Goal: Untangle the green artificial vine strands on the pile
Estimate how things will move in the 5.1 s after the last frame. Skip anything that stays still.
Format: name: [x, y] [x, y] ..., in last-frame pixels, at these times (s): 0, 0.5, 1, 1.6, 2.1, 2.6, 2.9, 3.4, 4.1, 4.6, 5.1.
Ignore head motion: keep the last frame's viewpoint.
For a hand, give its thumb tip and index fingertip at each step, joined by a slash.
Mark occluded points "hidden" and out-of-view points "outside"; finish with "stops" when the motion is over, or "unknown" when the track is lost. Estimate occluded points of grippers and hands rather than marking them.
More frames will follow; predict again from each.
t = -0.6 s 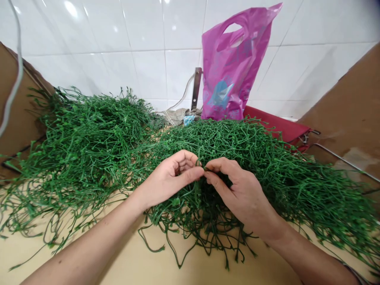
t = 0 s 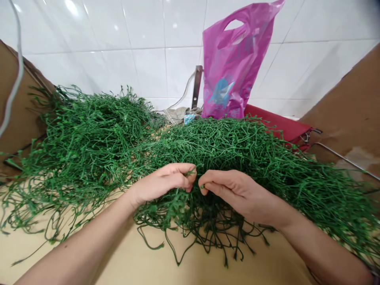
green artificial vine strand: [184, 198] [188, 179] [198, 170] [182, 189] [189, 168] [191, 169] [209, 169] [204, 169] [208, 172] [212, 166] [207, 173]
left hand: [193, 182]/[184, 183] [200, 164]/[190, 163] [202, 162]/[202, 166] [179, 141]/[178, 144] [187, 147]/[191, 149] [188, 147]/[193, 147] [207, 177]/[205, 171] [196, 162]/[198, 169] [203, 169]/[198, 178] [205, 171]/[200, 180] [208, 172]/[196, 175]
right hand: [203, 182]/[202, 195] [206, 171]/[197, 160] [208, 167]/[205, 168] [197, 186]/[202, 206] [225, 159]/[217, 139] [203, 170]/[200, 175] [211, 162]/[208, 170] [211, 163]/[205, 163] [216, 164]/[208, 164] [213, 164]/[209, 169] [210, 164]/[203, 165]

